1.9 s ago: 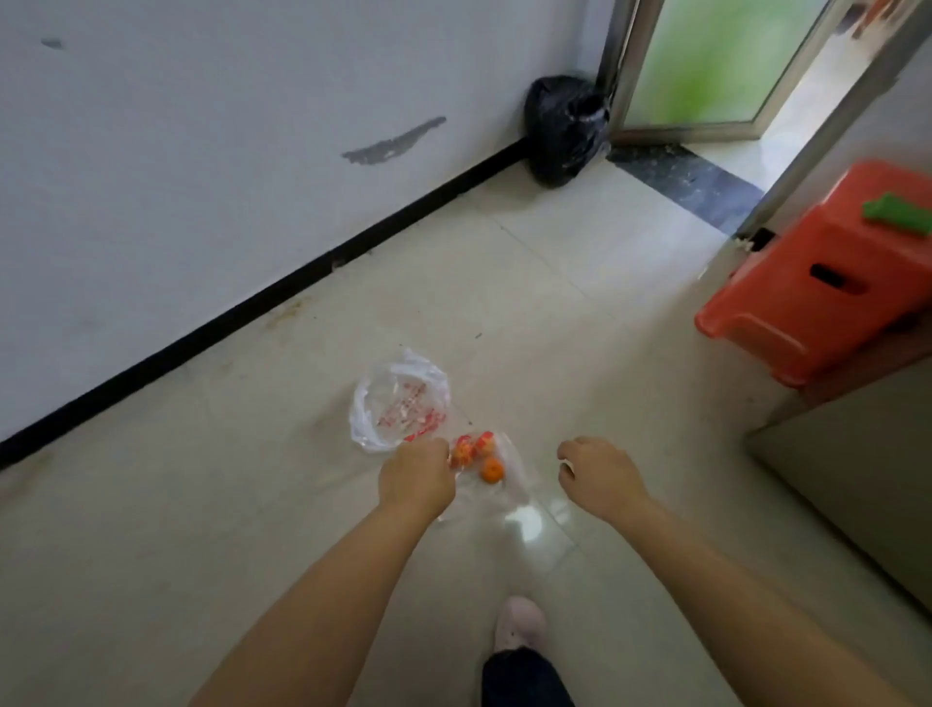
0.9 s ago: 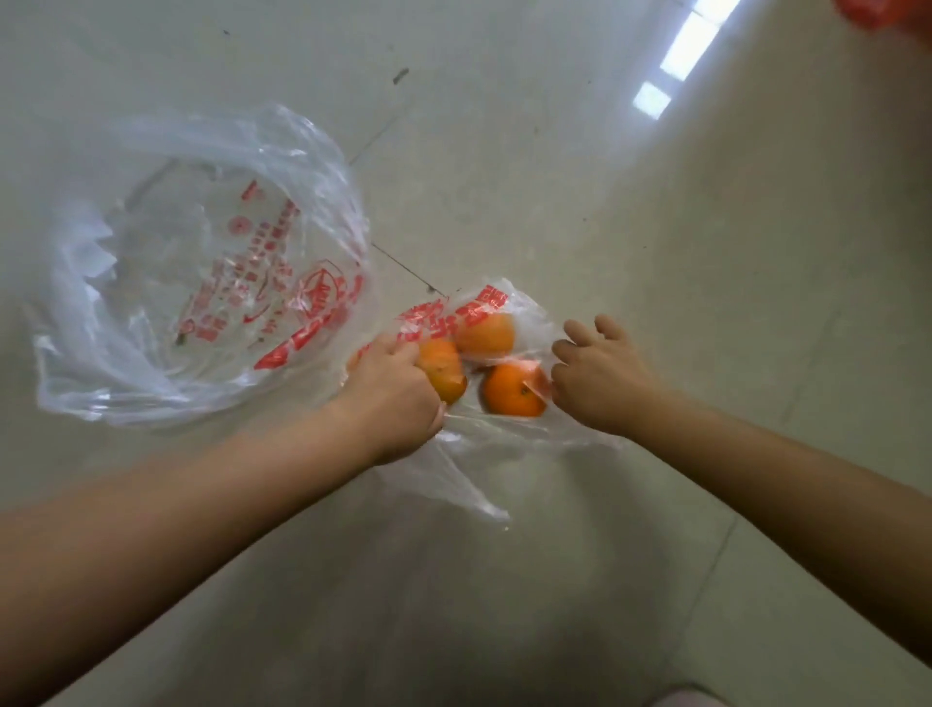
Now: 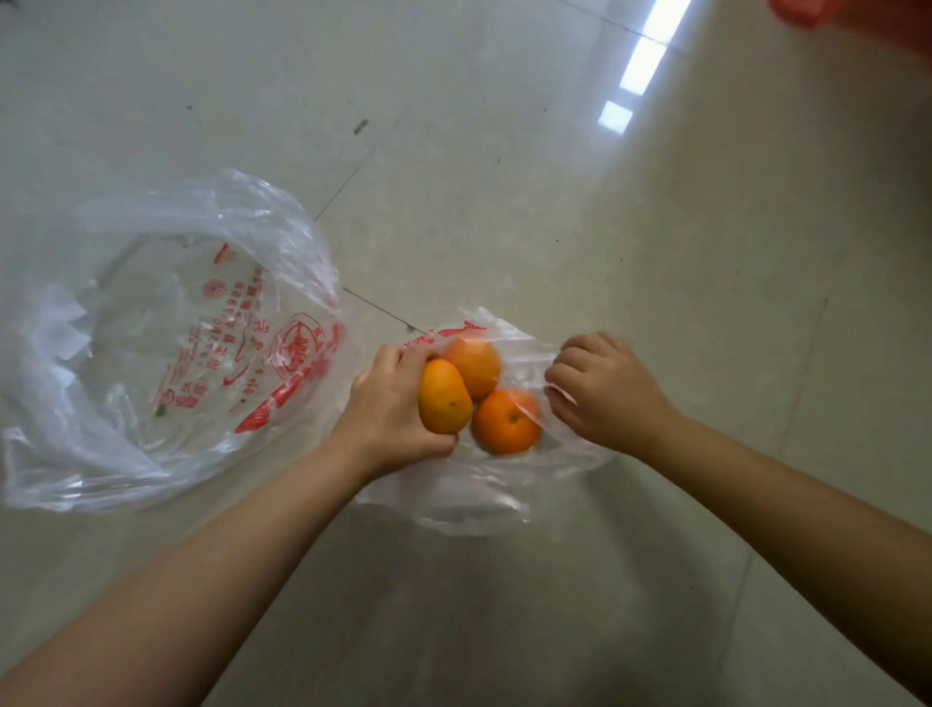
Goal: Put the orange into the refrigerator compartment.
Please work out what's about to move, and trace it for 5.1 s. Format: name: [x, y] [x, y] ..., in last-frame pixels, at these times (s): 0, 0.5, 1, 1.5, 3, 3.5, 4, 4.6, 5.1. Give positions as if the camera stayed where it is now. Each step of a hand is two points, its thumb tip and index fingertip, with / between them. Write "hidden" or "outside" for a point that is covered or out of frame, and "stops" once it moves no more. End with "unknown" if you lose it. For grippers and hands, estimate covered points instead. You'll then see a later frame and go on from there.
yellowish orange: [443, 396] [392, 417] [488, 316] hidden hidden hidden hidden hidden hidden
deep-colored orange: [508, 421] [497, 422] [631, 316] hidden hidden hidden hidden hidden hidden
small clear plastic bag with red print: [488, 423] [492, 449] stops
left hand: [465, 441]/[442, 353] [413, 460]/[387, 377] [526, 369]/[476, 243] unknown
right hand: [548, 389]/[565, 403] [518, 499]/[505, 420] [607, 376]/[615, 236] unknown

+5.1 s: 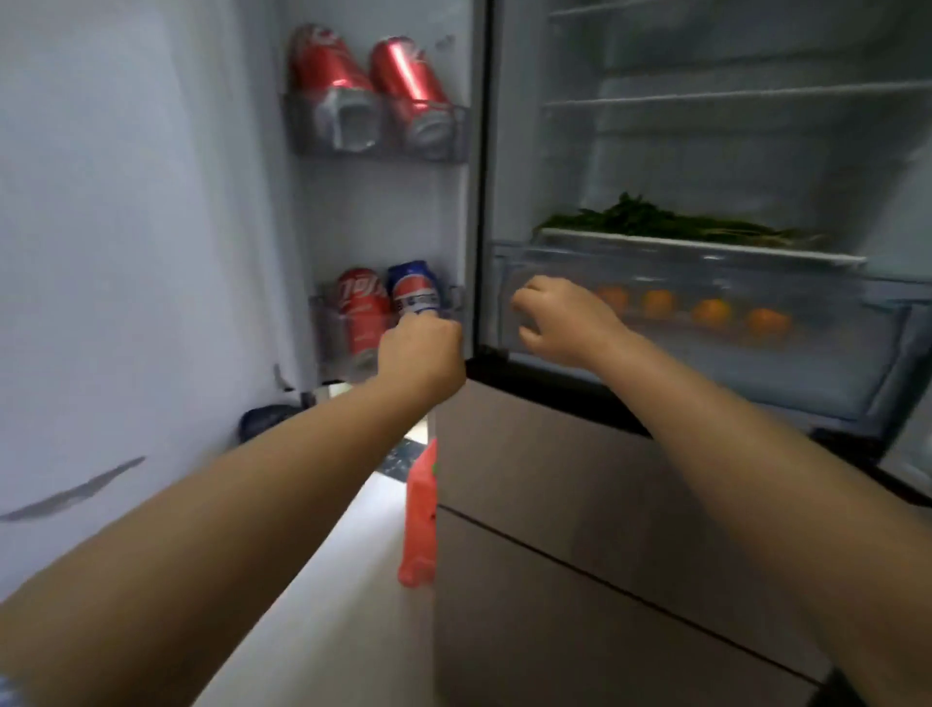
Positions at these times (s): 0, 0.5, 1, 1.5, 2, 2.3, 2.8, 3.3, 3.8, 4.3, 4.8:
orange with green stem: outside outside outside outside outside outside outside outside outside outside [29, 554]
round orange: outside outside outside outside outside outside outside outside outside outside [71, 597]
left hand: [448, 349]/[447, 337] outside outside outside outside outside outside outside outside outside [44, 594]/[113, 505]
right hand: [521, 322]/[516, 304] outside outside outside outside outside outside outside outside outside [33, 627]/[107, 552]

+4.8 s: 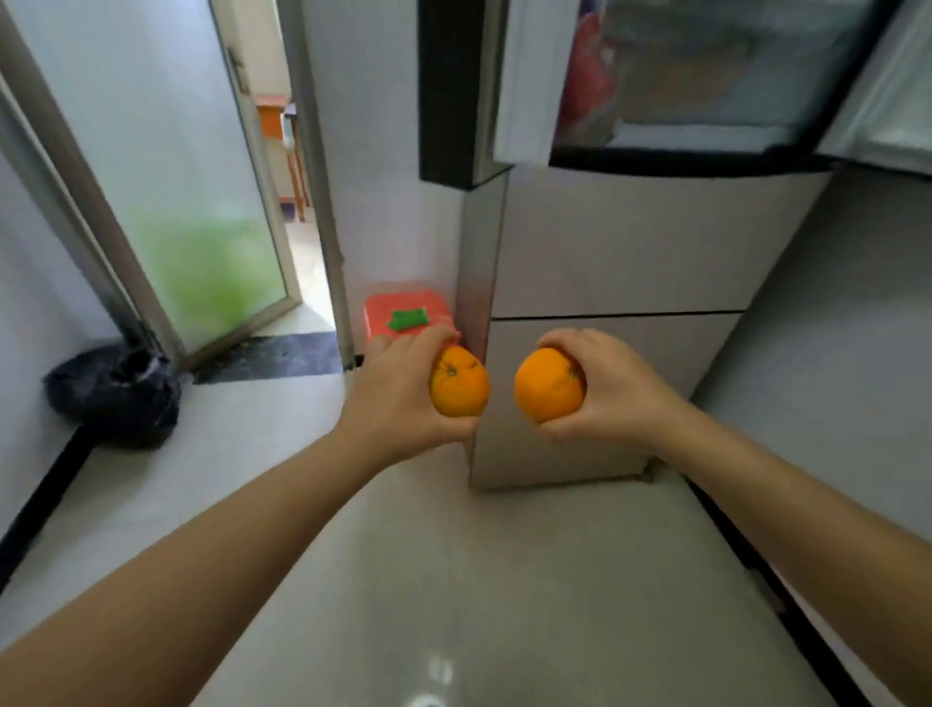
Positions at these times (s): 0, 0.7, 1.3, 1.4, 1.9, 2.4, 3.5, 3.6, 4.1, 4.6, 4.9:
orange with green stem: [459, 383] outside [633, 10] [608, 27] [562, 100] [553, 112] hidden hidden hidden hidden hidden
round orange: [549, 385] outside outside [707, 3] [624, 86] [618, 87] [664, 55] [664, 55] [664, 55] hidden hidden
clear plastic fridge drawer: [721, 73] [721, 73] [721, 73] [721, 73] [721, 73] [721, 73] [710, 74] [707, 77] [677, 73] [637, 73] [637, 71]
left hand: [483, 417]/[462, 323] outside [660, 7]/outside [635, 23]/[619, 13] [589, 89]/[565, 90] [578, 97]/[555, 91] [704, 35]/[690, 9] [698, 50]/[691, 10] [683, 46]/outside [626, 54]/outside [624, 52]/outside
right hand: [532, 426]/[527, 347] outside outside [703, 24]/[679, 9] [627, 95]/[614, 83] [617, 92]/[605, 82] [767, 27]/[772, 1] [763, 40]/[778, 2] [723, 34]/outside [679, 44]/[689, 21] [679, 44]/[693, 0]

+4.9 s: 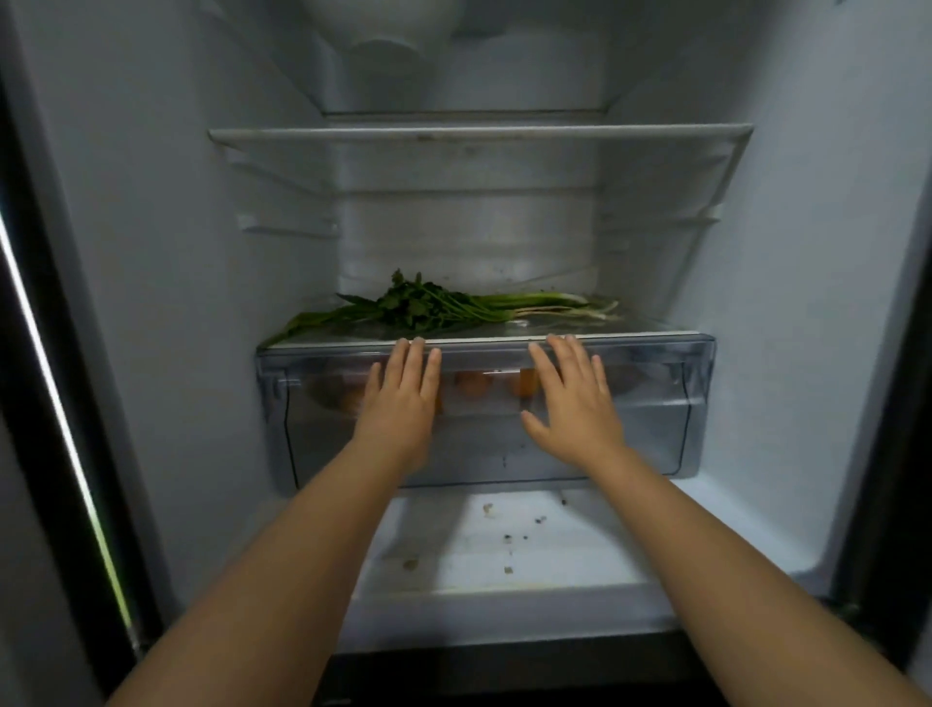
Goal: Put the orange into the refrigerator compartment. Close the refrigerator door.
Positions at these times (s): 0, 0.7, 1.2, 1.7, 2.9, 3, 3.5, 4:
clear plastic fridge drawer: [488, 413] [523, 396] [523, 396] [523, 396] [523, 396] [523, 396] hidden hidden
right refrigerator door: outside outside outside outside outside outside [854, 344] [804, 350]
right hand: [520, 401]/[529, 335] outside unknown

